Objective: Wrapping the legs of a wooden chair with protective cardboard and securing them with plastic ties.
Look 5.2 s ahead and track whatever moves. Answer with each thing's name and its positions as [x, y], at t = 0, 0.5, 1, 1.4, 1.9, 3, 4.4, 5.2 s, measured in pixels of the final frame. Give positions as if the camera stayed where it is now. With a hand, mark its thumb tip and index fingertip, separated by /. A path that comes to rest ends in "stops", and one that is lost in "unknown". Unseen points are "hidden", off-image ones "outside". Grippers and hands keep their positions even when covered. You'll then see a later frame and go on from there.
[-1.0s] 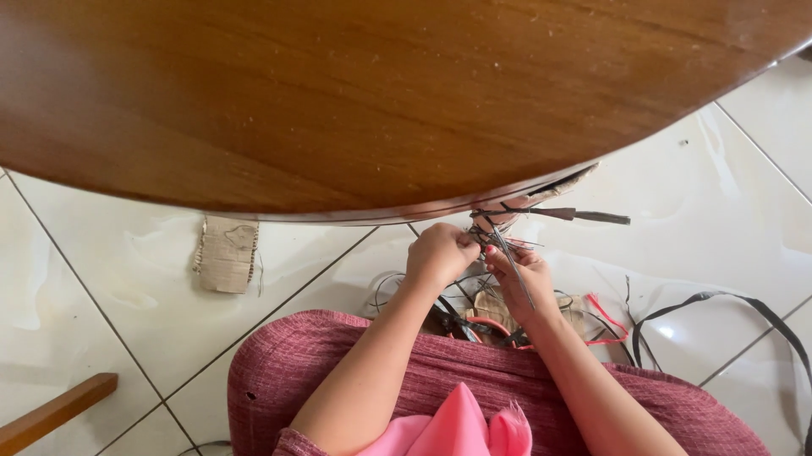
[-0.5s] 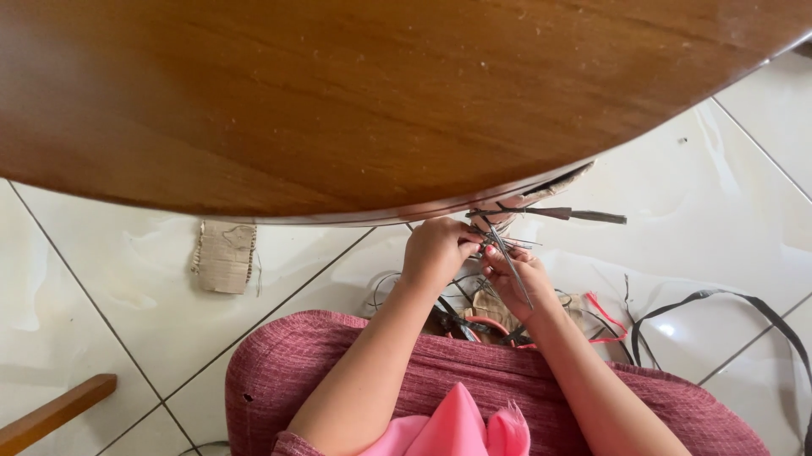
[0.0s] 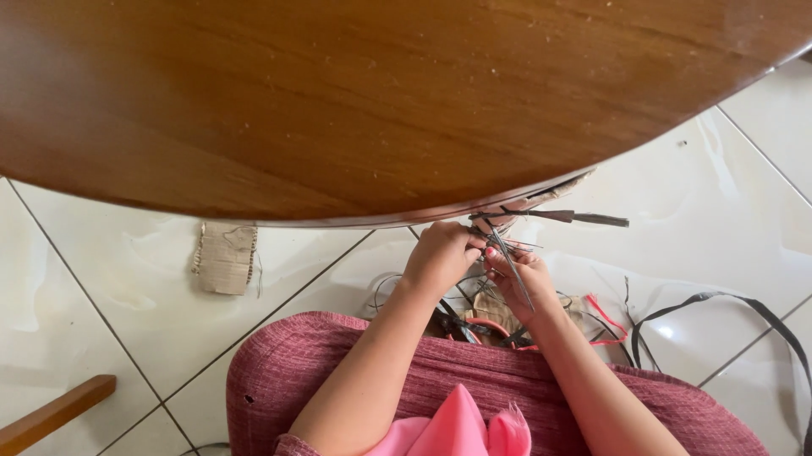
round wooden chair: [381, 79] [381, 79] [381, 79] [381, 79] [381, 79] outside outside outside
black plastic tie: [488, 234] [488, 236] [489, 237] [493, 235] [496, 237] [431, 312] [209, 314] [269, 322]
left hand: [477, 247]/[479, 248] [467, 250]/[469, 264] [468, 243]/[465, 246] [472, 232]/[462, 240] [471, 234]/[460, 235] [485, 216]/[504, 180] [395, 222]/[371, 219] [379, 238]/[355, 238]
right hand: [484, 253]/[492, 250] [483, 254]/[484, 261] [493, 267]/[494, 272] [495, 271]/[493, 271] [507, 278]/[508, 277] outside [688, 130]/[602, 60] [561, 250]/[556, 245]

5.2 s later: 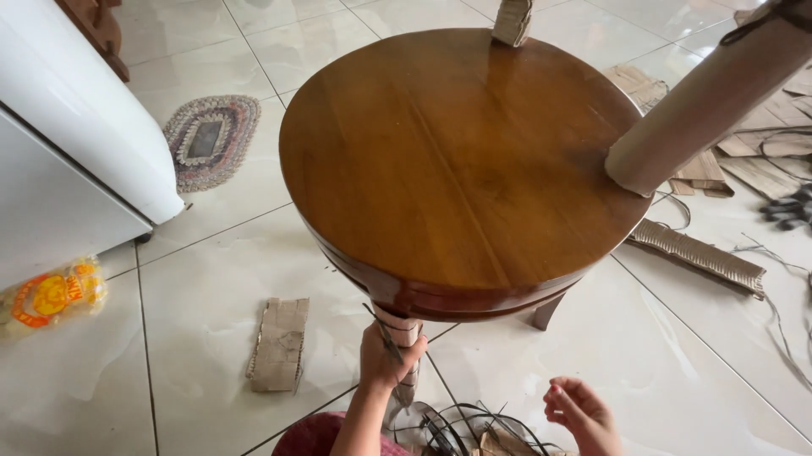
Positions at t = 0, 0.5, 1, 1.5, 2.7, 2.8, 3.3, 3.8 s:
round wooden chair: [459, 171] [430, 172] [444, 176] [412, 161] [432, 163] [427, 165] [422, 164] [431, 169]
black plastic tie: [388, 337] [260, 254] stops
left hand: [423, 338]/[405, 338] [530, 389]/[530, 368] [480, 325]/[455, 362] [367, 296]/[388, 318] [450, 309]/[440, 305] [447, 304]/[440, 298] [436, 304]/[434, 310] [446, 317]/[427, 313]
right hand: [556, 387]/[551, 384] [530, 304]/[560, 285] [531, 301]/[544, 287] [485, 330]/[509, 326] [468, 375]/[476, 327] [471, 370]/[478, 332] [457, 377]/[477, 335] [448, 382]/[470, 340]

